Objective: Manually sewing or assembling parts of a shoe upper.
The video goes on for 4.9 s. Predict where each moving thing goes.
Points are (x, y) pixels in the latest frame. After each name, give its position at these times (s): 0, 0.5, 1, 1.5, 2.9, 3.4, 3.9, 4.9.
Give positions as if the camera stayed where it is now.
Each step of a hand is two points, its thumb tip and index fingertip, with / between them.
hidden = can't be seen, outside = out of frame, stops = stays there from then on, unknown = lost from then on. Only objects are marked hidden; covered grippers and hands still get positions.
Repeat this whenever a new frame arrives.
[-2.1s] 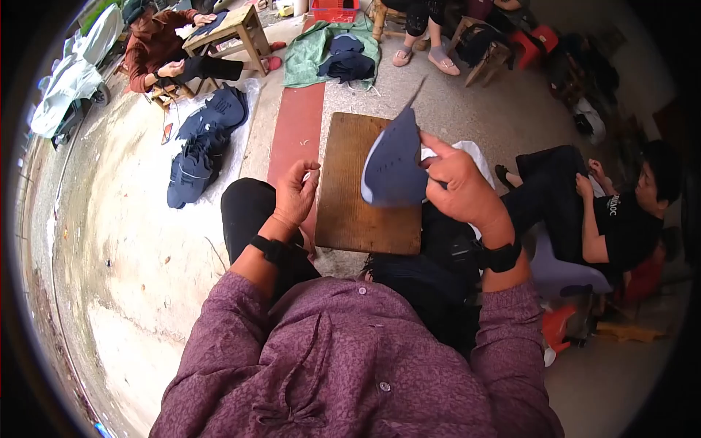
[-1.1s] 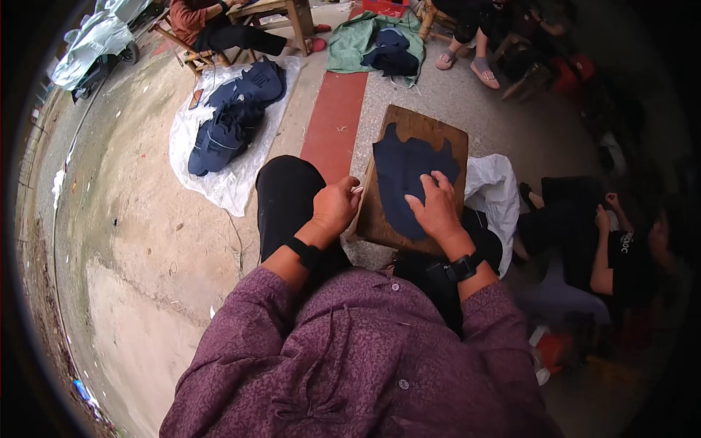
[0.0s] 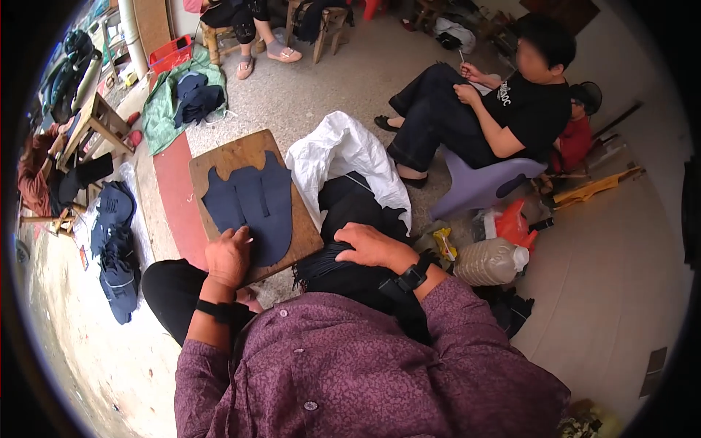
navy fabric shoe upper: (252, 208) (251, 207) (251, 206) (248, 208) (249, 207) (251, 206) (260, 201) (230, 212)
pink plastic lacing needle: (249, 241) (257, 222) (248, 226) (242, 231) (243, 229) (245, 230) (262, 214) (180, 236)
black cord: hidden hidden hidden hidden hidden hidden (311, 262) (266, 289)
left hand: (246, 241)/(245, 229) (255, 224)/(254, 211) (245, 224)/(248, 213) (240, 229)/(243, 218) (241, 229)/(245, 215) (243, 229)/(246, 216) (259, 214)/(260, 201) (182, 221)/(203, 224)
right hand: (341, 259)/(340, 243) (340, 259)/(342, 256) (339, 240)/(342, 241) (331, 248)/(336, 249) (330, 251)/(335, 250) (330, 255)/(333, 255) (330, 256)/(333, 254) (252, 270)/(260, 271)

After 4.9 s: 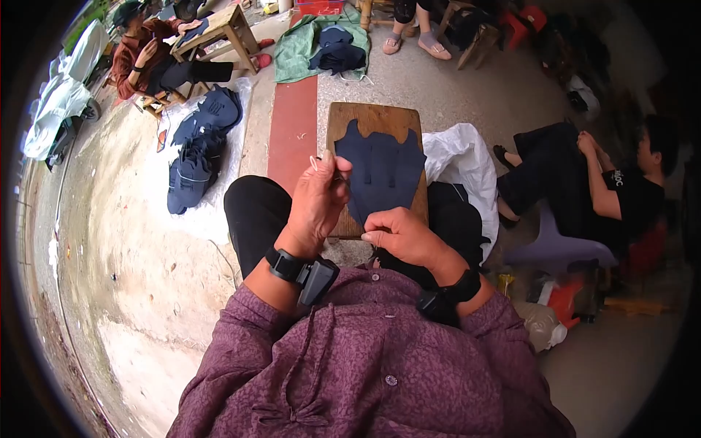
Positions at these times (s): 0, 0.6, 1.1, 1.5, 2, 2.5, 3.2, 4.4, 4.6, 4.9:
pink plastic lacing needle: (314, 164) (382, 197) (406, 204) (396, 200) (390, 198) (387, 199) (389, 198) (392, 204) (389, 205) (385, 207)
black cord: (370, 250) (382, 224) (393, 201) (392, 205) hidden hidden hidden hidden hidden hidden
left hand: (325, 152)/(344, 165) (384, 195)/(381, 197) (388, 203)/(386, 203) (390, 203)/(387, 209) (387, 204)/(385, 214) (386, 203)/(382, 213) (382, 204)/(381, 199) (387, 212)/(385, 211) (385, 213)/(384, 214) (380, 209)/(380, 213)
right hand: (367, 228)/(374, 232) (375, 198)/(378, 197) (404, 197)/(401, 196) (398, 206)/(394, 203) (396, 207)/(389, 200) (392, 210)/(387, 204) (389, 206)/(387, 207) (391, 211)/(395, 212) stops

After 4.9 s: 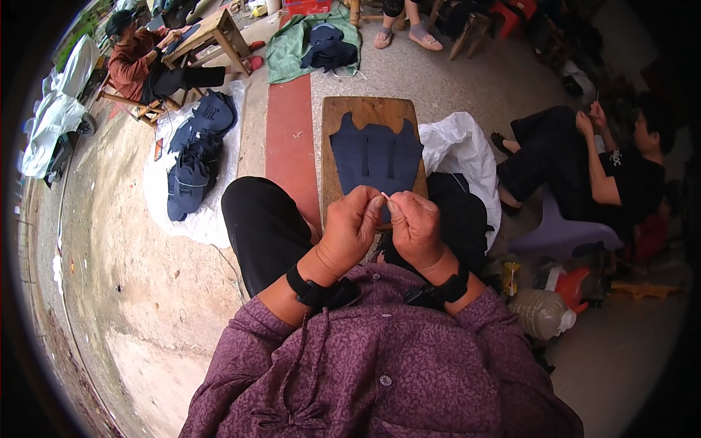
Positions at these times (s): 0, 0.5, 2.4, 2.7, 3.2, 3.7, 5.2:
pink plastic lacing needle: (384, 196) hidden (342, 155) (301, 138) (241, 117) (91, 160) (343, 155)
black cord: hidden hidden (383, 211) (387, 227) (333, 207) (160, 164) hidden
left hand: (380, 199)/(380, 203) (382, 198)/(384, 205) (344, 158)/(365, 135) (370, 171)/(386, 155) (238, 135)/(248, 139) (103, 166)/(110, 171) (327, 154)/(328, 156)
right hand: (391, 202)/(392, 200) (390, 206)/(392, 209) (351, 149)/(351, 136) (373, 160)/(389, 157) (427, 249)/(431, 244) (429, 246)/(433, 245) (351, 204)/(355, 173)

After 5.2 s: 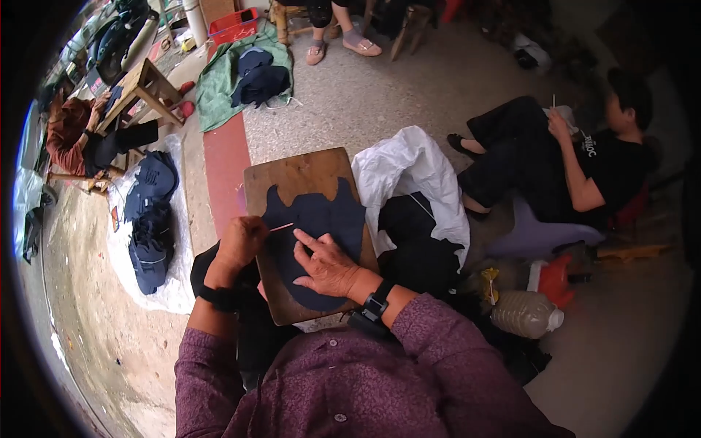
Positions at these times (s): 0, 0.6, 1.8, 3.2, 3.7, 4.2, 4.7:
navy fabric shoe upper: (315, 232) (321, 228) (316, 236) (333, 234) (326, 235) (333, 233) (308, 238)
pink plastic lacing needle: (280, 228) (303, 218) (310, 217) (328, 190) (309, 221) (327, 218) (309, 217)
left hand: (263, 232)/(265, 233) (285, 225)/(281, 224) (288, 228)/(289, 225) (324, 200)/(320, 203) (292, 223)/(294, 222) (312, 218)/(314, 214) (328, 258)/(322, 232)
right hand: (301, 282)/(297, 249) (298, 280)/(294, 247) (303, 281)/(299, 248) (295, 279)/(296, 253) (296, 280)/(295, 253) (298, 278)/(291, 253) (338, 217)/(337, 215)

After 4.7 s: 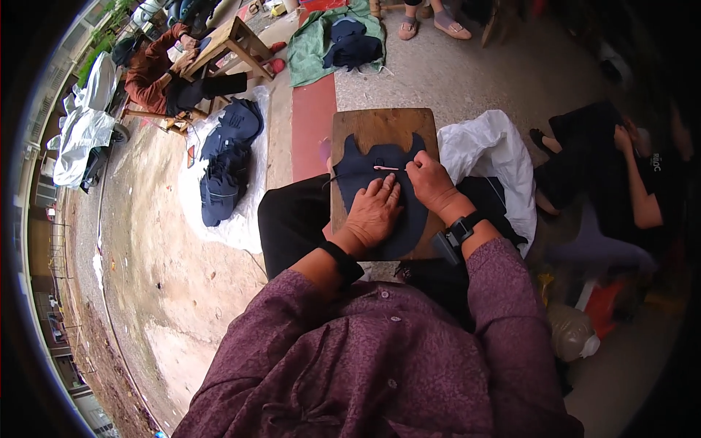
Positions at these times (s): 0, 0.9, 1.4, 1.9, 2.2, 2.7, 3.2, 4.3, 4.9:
pink plastic lacing needle: (387, 169) (402, 172) (401, 174) (417, 178) (444, 171) (419, 152) (434, 141) (596, 159) (389, 195)
black cord: (356, 173) (353, 175) (356, 177) (365, 180) (404, 178) (366, 173) (390, 174) (485, 175) (462, 189)
left hand: (398, 210)/(397, 185) (400, 211)/(402, 185) (397, 213)/(403, 187) (397, 217)/(404, 190) (399, 217)/(405, 190) (400, 215)/(407, 188) (400, 216)/(407, 189) (404, 212)/(408, 185) (385, 211)/(384, 198)
right hand: (414, 174)/(414, 172) (417, 174)/(417, 170) (413, 177)/(416, 173) (423, 178)/(431, 176) (454, 171)/(461, 173) (419, 146)/(417, 151) (426, 145)/(426, 155) (581, 158)/(579, 165) (401, 204)/(410, 206)

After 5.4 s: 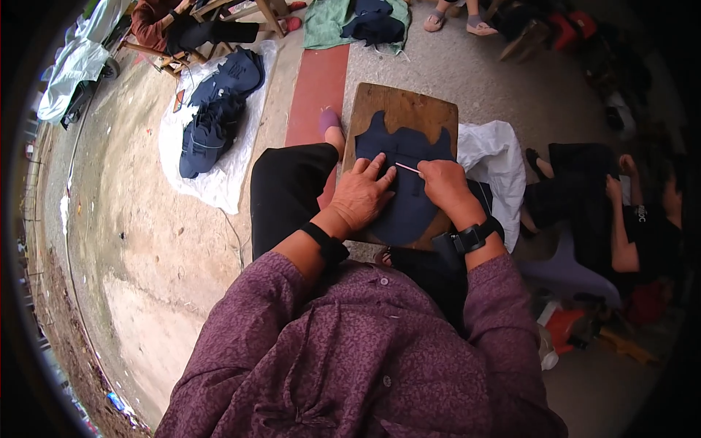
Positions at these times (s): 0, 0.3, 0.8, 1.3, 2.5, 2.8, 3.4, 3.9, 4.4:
pink plastic lacing needle: (407, 168) (404, 166) (404, 166) (400, 169) (391, 164) (411, 162) (408, 163) (336, 165) (361, 135)
black cord: (480, 192) hidden hidden hidden (442, 182) (458, 169) (448, 171) (379, 164) (431, 167)
left hand: (388, 194)/(393, 169) (387, 196)/(394, 171) (389, 196)/(396, 171) (387, 198)/(394, 174) (370, 168)/(367, 163) (387, 165)/(384, 161) (389, 171)/(386, 165) (321, 170)/(322, 166) (348, 120)/(352, 127)
right hand: (424, 172)/(423, 174) (422, 169)/(421, 170) (416, 169)/(416, 171) (405, 170)/(409, 172) (380, 187)/(389, 170) (397, 186)/(404, 169) stops

